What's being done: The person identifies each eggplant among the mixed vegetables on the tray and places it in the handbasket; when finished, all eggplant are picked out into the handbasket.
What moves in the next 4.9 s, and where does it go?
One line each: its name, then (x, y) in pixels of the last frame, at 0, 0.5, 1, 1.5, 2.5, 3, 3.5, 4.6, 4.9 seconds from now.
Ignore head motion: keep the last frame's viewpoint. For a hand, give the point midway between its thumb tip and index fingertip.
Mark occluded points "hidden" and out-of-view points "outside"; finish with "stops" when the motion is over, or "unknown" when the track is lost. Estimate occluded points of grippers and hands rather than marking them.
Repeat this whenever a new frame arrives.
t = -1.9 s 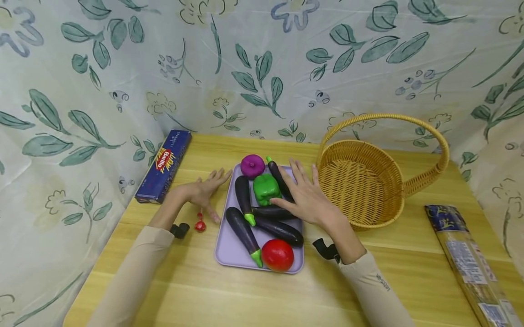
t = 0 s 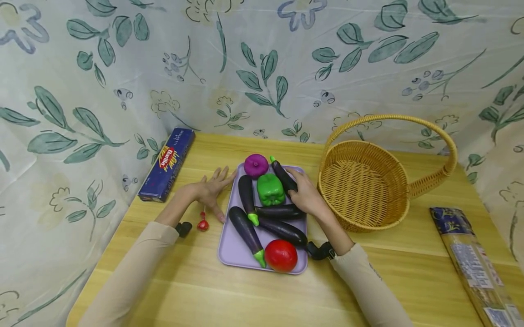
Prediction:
dark purple eggplant: (284, 177) (285, 178) (285, 179) (284, 179) (316, 166) (371, 176) (370, 161) (362, 171) (361, 171)
right hand: (293, 179) (292, 178) (292, 180) (292, 180) (328, 168) (382, 176) (384, 160) (374, 172) (372, 172)

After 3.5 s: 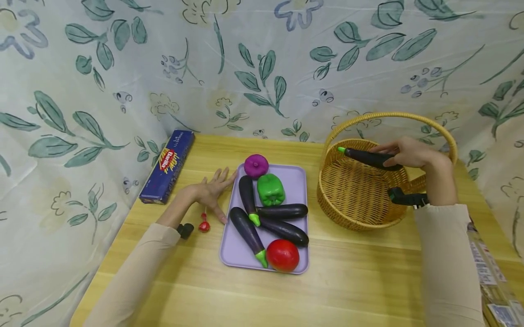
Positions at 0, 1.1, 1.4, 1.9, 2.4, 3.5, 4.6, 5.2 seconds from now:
dark purple eggplant: (370, 159) (362, 170) stops
right hand: (384, 158) (374, 170) (372, 171) (369, 168) (370, 167) (311, 190) (252, 211) (252, 212)

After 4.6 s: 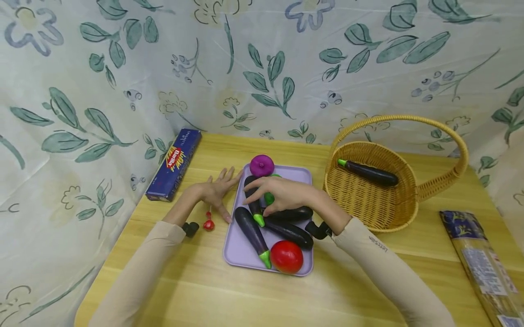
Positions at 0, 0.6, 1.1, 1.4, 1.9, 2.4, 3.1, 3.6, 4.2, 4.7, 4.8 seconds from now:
dark purple eggplant: (254, 200) (254, 200) (254, 200) (254, 200) (252, 198) (251, 192) (250, 189) (284, 170) (355, 163) (374, 179) (375, 179)
right hand: (258, 211) (257, 213) (258, 215) (258, 216) (253, 214) (243, 206) (239, 200) (275, 174) (343, 158) (359, 171) (360, 171)

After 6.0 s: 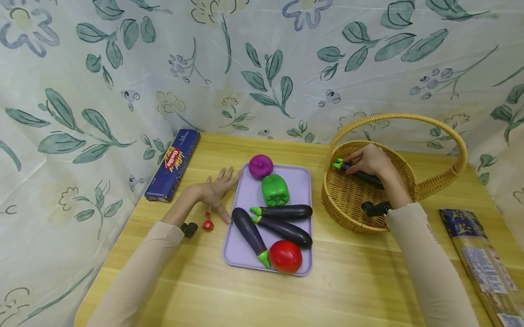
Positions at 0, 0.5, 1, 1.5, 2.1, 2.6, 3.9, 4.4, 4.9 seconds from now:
dark purple eggplant: (362, 175) (362, 178) (361, 179) (359, 179) (359, 181) (352, 194) stops
right hand: (350, 167) (349, 169) (350, 170) (349, 170) (349, 171) (349, 170) (272, 224) (244, 218) (236, 221)

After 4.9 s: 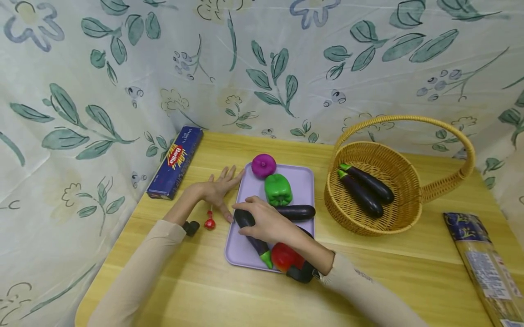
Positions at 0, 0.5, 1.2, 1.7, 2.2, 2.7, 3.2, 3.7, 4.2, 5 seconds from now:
dark purple eggplant: (254, 236) (254, 236) (254, 235) (254, 235) (254, 235) (254, 235) (254, 235) (252, 232) (251, 227) (346, 191)
right hand: (239, 220) (239, 218) (241, 219) (242, 222) (241, 224) (240, 225) (240, 224) (239, 219) (241, 205) (353, 163)

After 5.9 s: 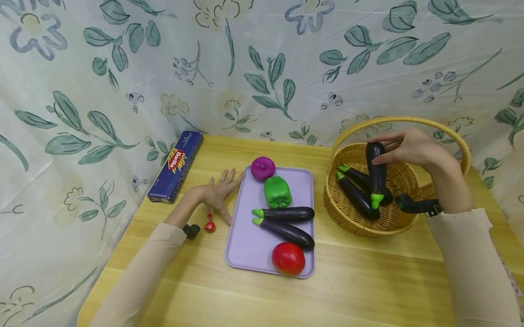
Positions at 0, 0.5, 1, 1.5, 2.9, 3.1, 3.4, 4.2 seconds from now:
dark purple eggplant: (377, 174) (378, 172) (384, 168) (374, 175) (373, 177) (373, 177) (372, 178) (364, 169)
right hand: (375, 151) (375, 149) (374, 152) (360, 165) (363, 164) (363, 165) (360, 165) (334, 186)

